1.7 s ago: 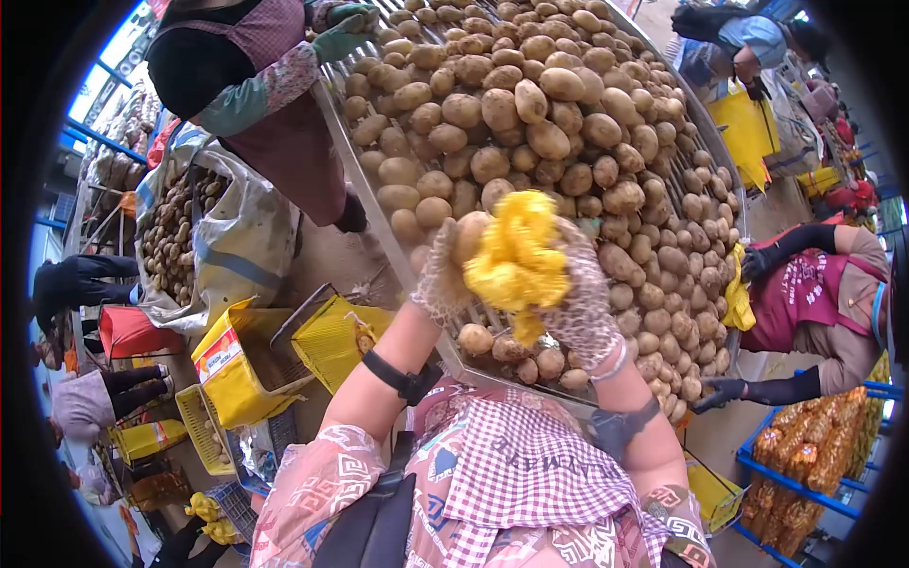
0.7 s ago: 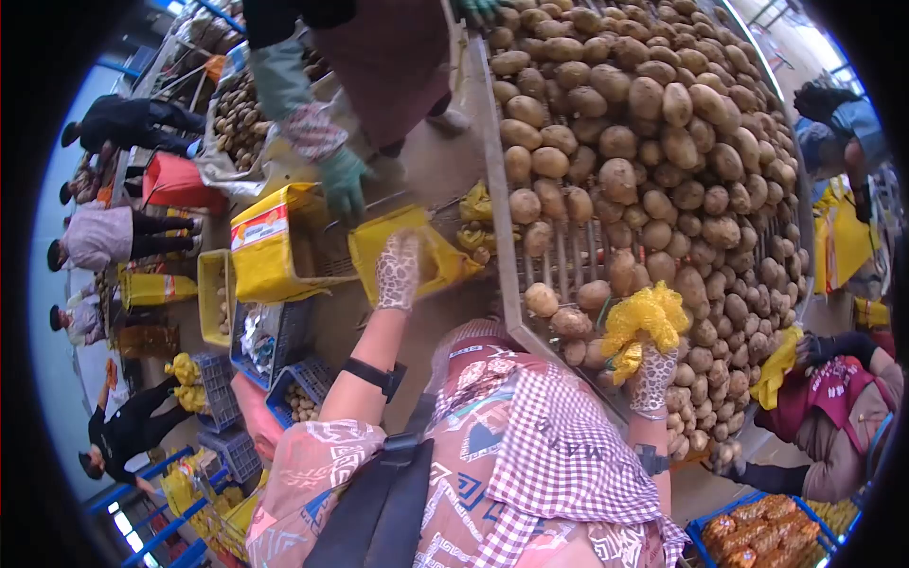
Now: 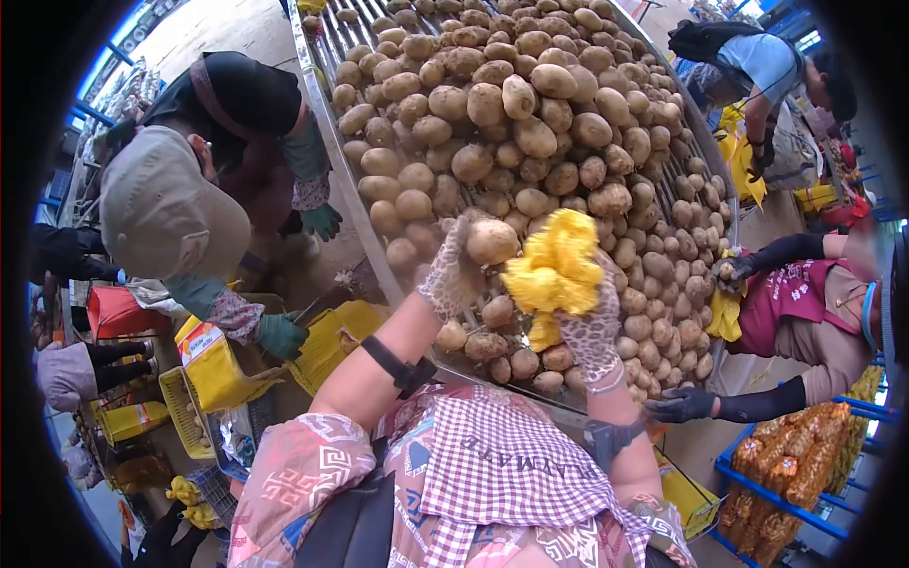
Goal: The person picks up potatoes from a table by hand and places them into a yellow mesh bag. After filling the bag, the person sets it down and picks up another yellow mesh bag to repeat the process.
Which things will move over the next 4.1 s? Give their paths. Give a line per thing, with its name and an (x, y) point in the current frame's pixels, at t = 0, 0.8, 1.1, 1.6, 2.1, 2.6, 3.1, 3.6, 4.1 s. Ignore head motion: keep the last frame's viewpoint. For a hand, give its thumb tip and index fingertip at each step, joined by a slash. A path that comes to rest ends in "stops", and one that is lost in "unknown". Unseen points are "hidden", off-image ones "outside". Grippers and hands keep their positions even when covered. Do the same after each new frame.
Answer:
bunched yellow mesh bag: (555, 270) (531, 316) (584, 321) (597, 356) (556, 262) (472, 287) (562, 313) (562, 327) (554, 293)
oval tan potato: (491, 241) (344, 363) hidden hidden hidden hidden hidden hidden hidden
round brown potato: (473, 162) (473, 162) (473, 162) (473, 162) (516, 232) hidden hidden hidden hidden
round pale potato: (413, 206) (413, 206) (413, 206) (413, 206) (413, 206) (413, 206) (413, 206) (437, 221) (467, 240)
left hand: (477, 218)/(506, 222) (322, 356)/(347, 350) (356, 345)/(347, 332) (472, 194)/(453, 149) (534, 249)/(527, 207) (437, 257)/(477, 253) (324, 319)/(311, 306) (432, 215)/(420, 199) (465, 255)/(463, 211)
right hand: (543, 298)/(572, 259) (526, 326)/(531, 307) (579, 327)/(585, 312) (594, 357)/(607, 345) (544, 292)/(579, 251) (480, 307)/(493, 266) (554, 323)/(563, 305) (549, 326)/(560, 310) (549, 301)/(554, 284)

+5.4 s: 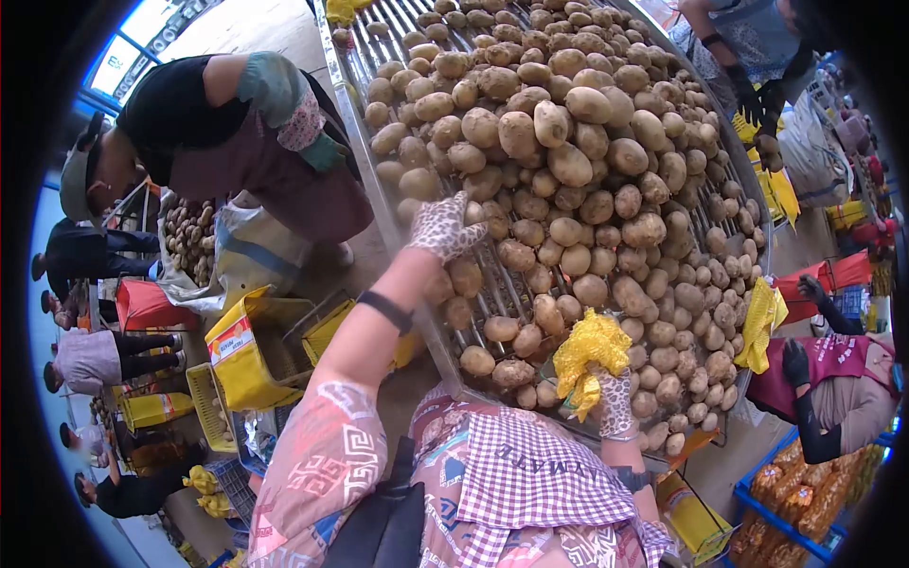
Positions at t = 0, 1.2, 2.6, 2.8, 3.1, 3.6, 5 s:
bunched yellow mesh bag: (591, 355) (512, 294) (566, 297) (598, 312) (609, 371) (652, 312) (515, 362)
long pale potato: hidden hidden hidden (555, 300) (551, 296) (545, 291) (470, 393)
large dirt-specked potato: (643, 231) (643, 231) (643, 231) (643, 231) (611, 185) (584, 253) hidden
left hand: (479, 219)/(468, 199) (406, 310)/(438, 317) (571, 292)/(594, 282) (565, 272)/(589, 283) (615, 198)/(616, 156) (579, 241)/(600, 252) (480, 320)/(521, 320)
right hand: (587, 358)/(596, 340) (512, 302)/(513, 281) (566, 319)/(593, 278) (588, 328)/(604, 306) (606, 373)/(618, 362) (622, 339)/(643, 316) (526, 380)/(532, 347)

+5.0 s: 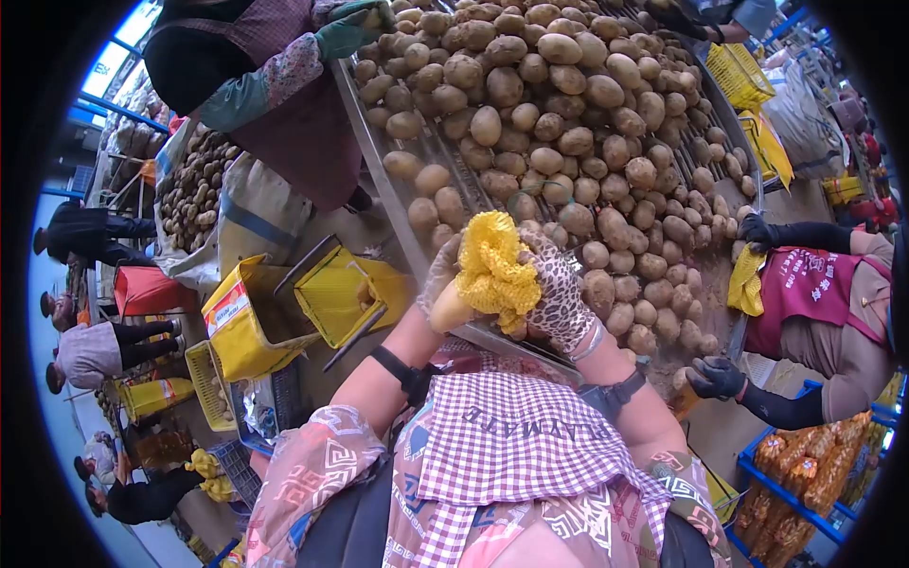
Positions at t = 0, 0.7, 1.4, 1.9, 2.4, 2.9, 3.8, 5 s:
bunched yellow mesh bag: (496, 268) (604, 308) (620, 300) (594, 277) (570, 298) (641, 324) (657, 308) (602, 242)
oval tan potato: hidden hidden (540, 168) (561, 197) (416, 223) hidden hidden hidden
tan potato: hidden hidden hidden hidden (581, 220) (581, 220) (636, 222) (558, 246)
left hand: (459, 227)/(501, 230) (408, 214)/(404, 194) (535, 162)/(542, 151) (542, 178)/(571, 195) (398, 214)/(422, 211) (442, 230)/(440, 208) (651, 211)/(649, 216) (578, 198)/(606, 215)
right hand: (509, 290)/(512, 251) (597, 321)/(611, 307) (603, 307)/(630, 297) (585, 280)/(595, 272) (568, 316)/(584, 290) (631, 328)/(646, 320) (653, 306)/(655, 303) (589, 268)/(618, 250)

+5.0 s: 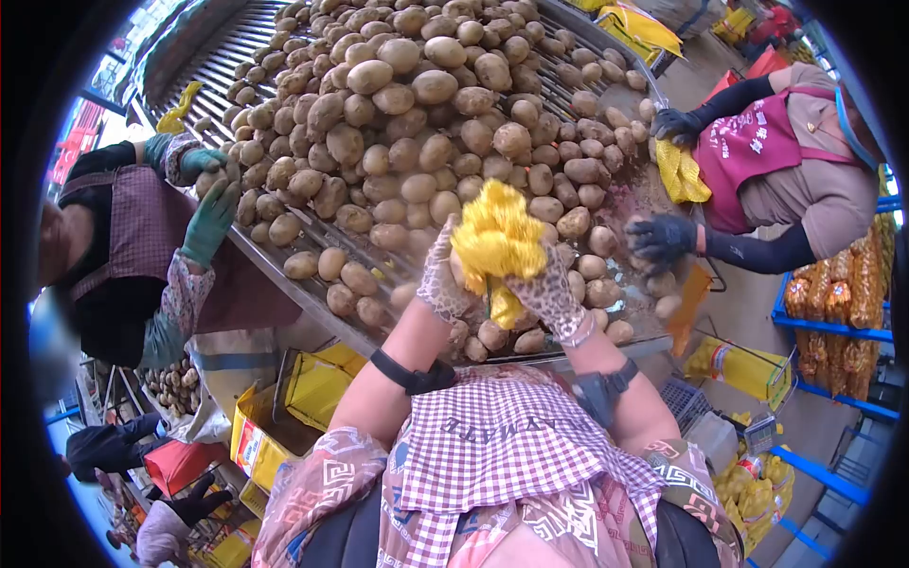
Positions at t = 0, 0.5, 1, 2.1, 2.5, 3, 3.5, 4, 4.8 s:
bunched yellow mesh bag: (497, 241) (609, 312) (611, 290) (518, 243) (497, 285) (563, 271) (566, 227) (576, 276) (503, 243)
reddish brown potato: hidden (490, 231) (507, 230) (467, 269) (341, 359) hidden hidden hidden hidden
round pale potato: (445, 207) (445, 207) (445, 207) (445, 207) (445, 207) (445, 207) (480, 212) (481, 247) (482, 306)
small tan potato: hidden hidden hidden (419, 188) (419, 188) (419, 188) (419, 188) (419, 188) (345, 333)
left hand: (449, 217)/(487, 214) (533, 257)/(529, 221) (504, 208)/(521, 214) (482, 285)/(468, 238) (307, 346)/(337, 334) (407, 282)/(392, 255) (466, 193)/(486, 193) (470, 206)/(461, 168) (481, 244)/(508, 252)
right hand: (498, 274)/(518, 238) (614, 310)/(600, 301) (612, 287)/(606, 269) (512, 252)/(502, 240) (491, 296)/(506, 266) (571, 278)/(546, 256) (560, 237)/(567, 219) (570, 276)/(573, 263) (501, 276)/(508, 233)

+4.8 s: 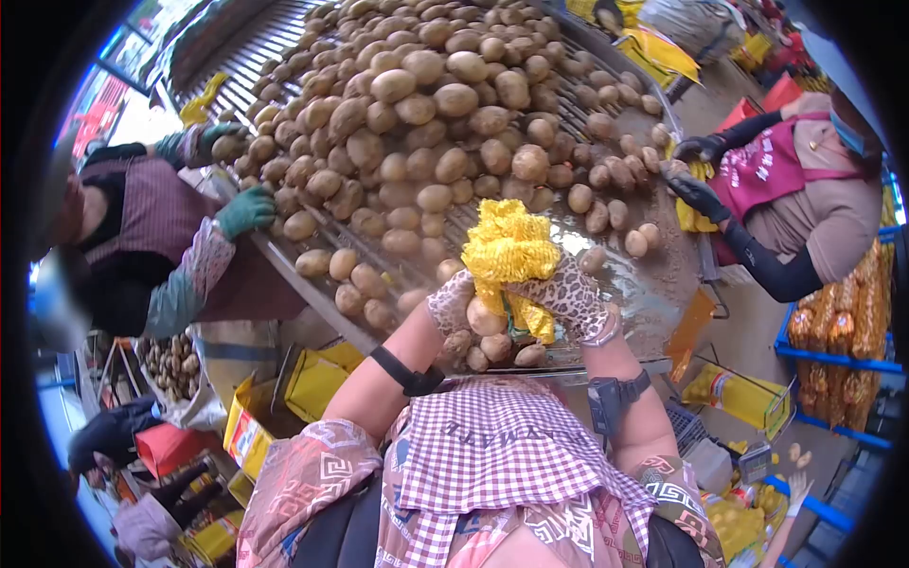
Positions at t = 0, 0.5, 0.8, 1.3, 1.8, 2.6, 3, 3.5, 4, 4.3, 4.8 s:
bunched yellow mesh bag: (510, 256) (550, 310) (570, 312) (594, 350) (592, 330) (530, 294) (502, 331) (569, 326) (567, 329) (452, 324) (468, 325)
round pale potato: (486, 315) (331, 413) hidden hidden hidden hidden hidden hidden hidden hidden hidden
small tan potato: (350, 333) (320, 392) hidden hidden hidden hidden hidden hidden hidden hidden hidden
oval brown potato: hidden hidden hidden hidden (552, 214) hidden hidden (326, 396) hidden hidden hidden
large tan potato: hidden hidden hidden hidden hidden hidden (380, 308) (380, 308) (385, 298) (399, 306) (425, 321)
left hand: (488, 256)/(514, 265) (305, 392)/(315, 385) (343, 331)/(323, 312) (542, 162)/(534, 137) (544, 281)/(558, 254) (506, 280)/(524, 276) (496, 298)/(524, 290) (305, 395)/(318, 382) (403, 319)/(376, 283) (479, 353)/(467, 314) (393, 315)/(435, 294)
right hand: (506, 287)/(515, 246) (542, 318)/(533, 302) (566, 309)/(560, 296) (593, 343)/(593, 331) (594, 328)/(595, 320) (522, 317)/(555, 281) (498, 348)/(527, 301) (563, 329)/(563, 315) (560, 327)/(562, 310) (454, 358)/(459, 305) (468, 358)/(474, 317)

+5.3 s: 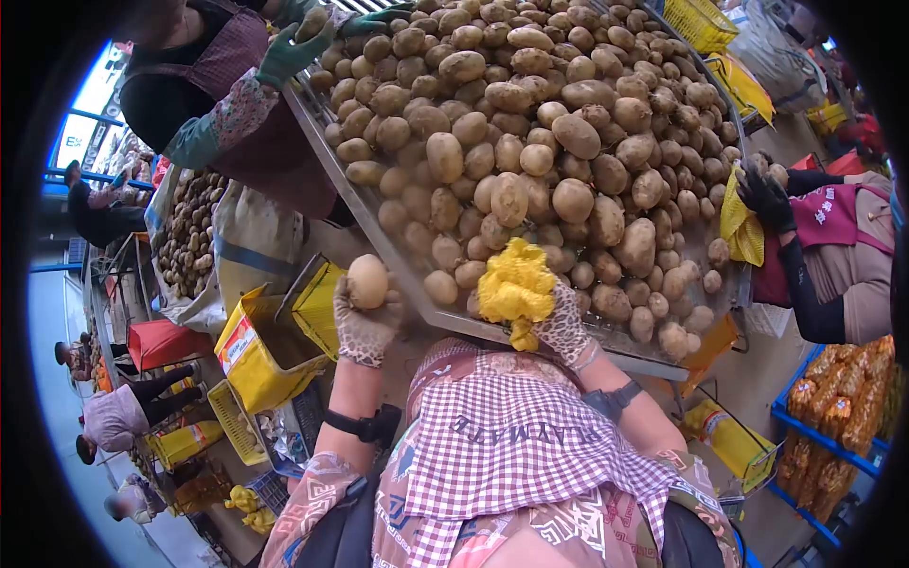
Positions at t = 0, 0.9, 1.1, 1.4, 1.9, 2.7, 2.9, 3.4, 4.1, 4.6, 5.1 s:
bunched yellow mesh bag: (516, 288) (660, 278) (588, 238) (556, 230) (504, 273) (600, 296) (609, 310) (533, 258) (509, 273) (471, 290) (646, 285)
smooth oval potato: hidden (525, 216) (515, 221) (500, 230) (472, 245) hidden hidden hidden hidden hidden hidden
large oval potato: hidden hidden hidden hidden hidden (445, 159) (449, 167) (453, 237) hidden hidden (390, 270)
left hand: (340, 277)/(370, 264) (514, 216)/(527, 197) (532, 224)/(563, 226) (517, 231)/(534, 232) (461, 217)/(510, 222) (467, 167)/(435, 143) (459, 167)/(434, 155) (425, 222)/(460, 208) (500, 267)/(518, 250) (435, 255)/(480, 242) (359, 257)/(395, 245)
right hand: (513, 310)/(520, 277) (646, 284)/(666, 268) (569, 266)/(600, 226) (529, 256)/(545, 235) (495, 304)/(506, 261) (592, 292)/(602, 279) (588, 293)/(599, 278) (527, 276)/(536, 245) (512, 302)/(529, 257) (474, 308)/(476, 268) (633, 288)/(640, 279)

